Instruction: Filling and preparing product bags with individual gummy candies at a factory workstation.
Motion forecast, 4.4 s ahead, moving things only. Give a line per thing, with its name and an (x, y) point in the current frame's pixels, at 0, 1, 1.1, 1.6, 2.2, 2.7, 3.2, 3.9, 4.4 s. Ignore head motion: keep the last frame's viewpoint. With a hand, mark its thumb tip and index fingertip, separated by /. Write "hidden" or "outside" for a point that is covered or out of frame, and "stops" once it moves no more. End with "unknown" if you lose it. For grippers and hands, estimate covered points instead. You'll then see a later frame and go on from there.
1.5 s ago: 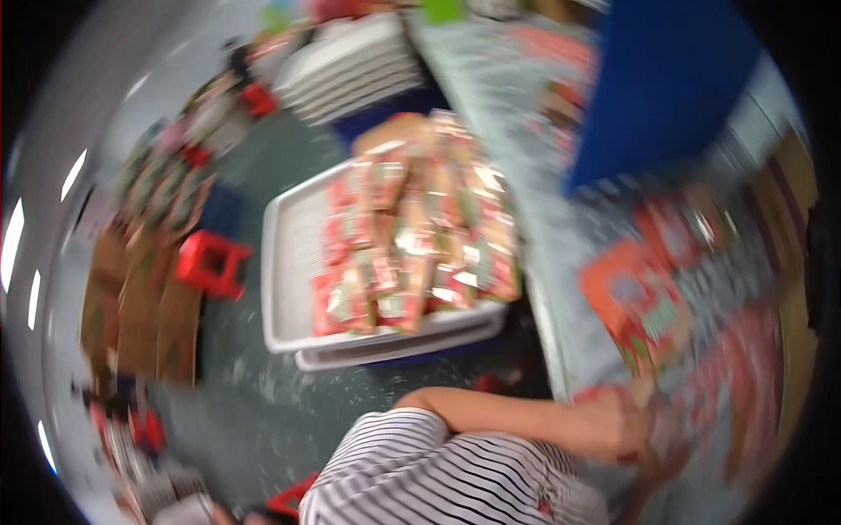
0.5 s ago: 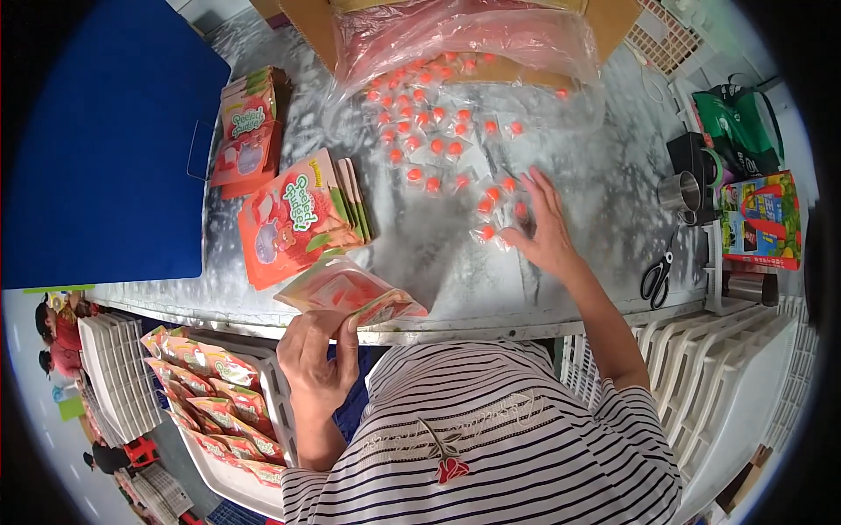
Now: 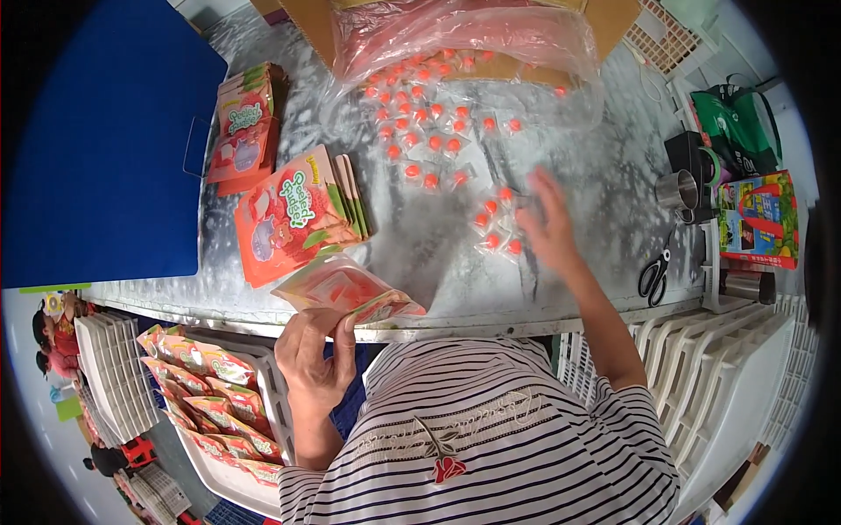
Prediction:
orange Peeled Fudge pouch: (348, 291) (359, 294) (361, 296) (324, 304) (345, 302) (374, 335) (383, 332) (391, 312) (395, 315)
handful of wrapped red gummies: (497, 226) (521, 194) (478, 196) (376, 248) hidden hidden hidden hidden hidden
left hand: (346, 316)/(340, 315) (407, 303)/(401, 293) (408, 300)/(403, 291) (409, 295)/(402, 284) (416, 322)/(406, 317) (402, 311)/(418, 287) (392, 313)/(407, 286) (374, 284)/(388, 290) (397, 286)/(406, 278)
right hand: (516, 220)/(526, 179) (506, 177)/(500, 167) (439, 192)/(435, 164) (407, 258)/(386, 238) (440, 311)/(433, 300) (452, 331)/(448, 319) (438, 334)/(433, 309) (444, 253)/(438, 247) (434, 274)/(420, 263)

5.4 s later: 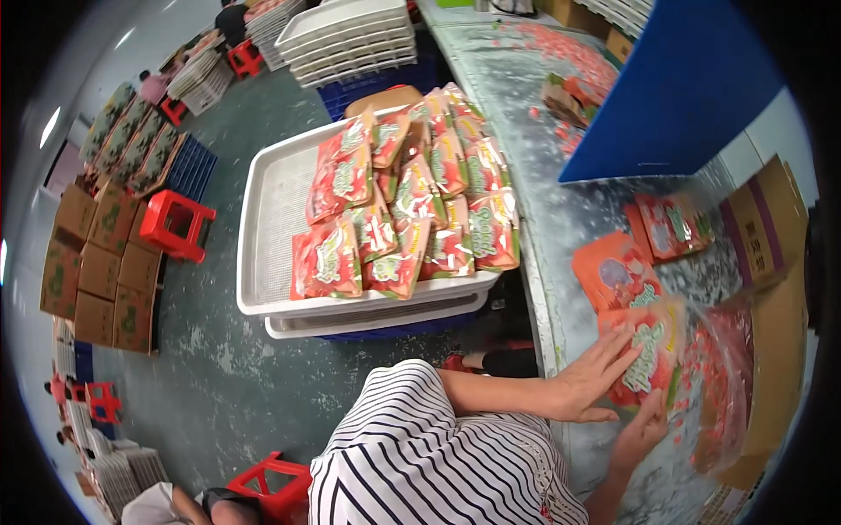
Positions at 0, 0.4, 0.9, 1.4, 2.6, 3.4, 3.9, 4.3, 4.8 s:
orange Peeled Fudge pouch: (641, 352) (452, 221) (344, 212) (427, 206) (451, 209) stops
orange Peeled Fudge pouch: (615, 273) (615, 273) (615, 273) (616, 291) (582, 395) (579, 409) (581, 407) (571, 407) (595, 419)
left hand: (609, 411)/(635, 338) (466, 252)/(460, 199) (357, 238)/(342, 203) (425, 214)/(422, 185) (605, 379)/(617, 364) (574, 413)/(597, 415) (572, 419)/(592, 418) (554, 421)/(567, 425) (585, 419)/(596, 416)
right hand: (652, 396)/(644, 387) (505, 335)/(502, 306) (541, 362)/(541, 348) (631, 347)/(635, 358) (593, 422)/(592, 423) (582, 423)/(575, 436) (574, 432)/(576, 425) (570, 423)/(567, 418) (632, 395)/(658, 386)

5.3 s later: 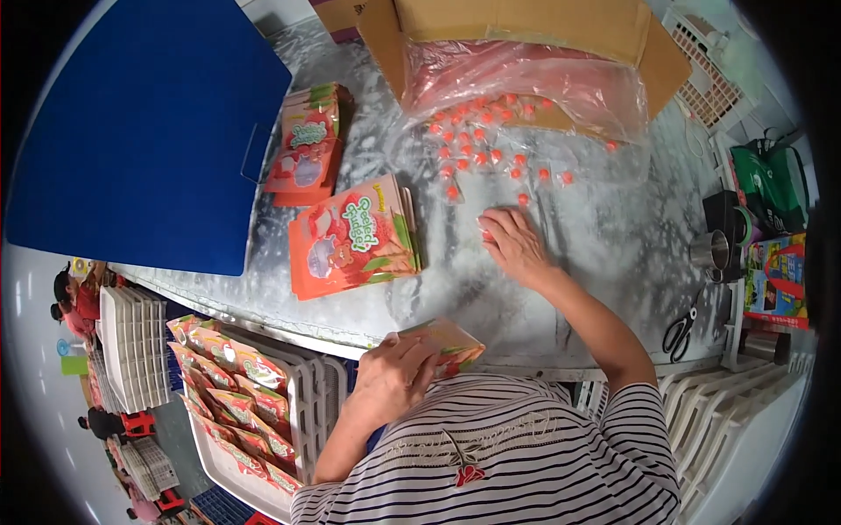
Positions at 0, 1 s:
handful of wrapped red gummies: (497, 232) (480, 293)
right hand: (487, 245)/(483, 221) (473, 308)/(464, 266)

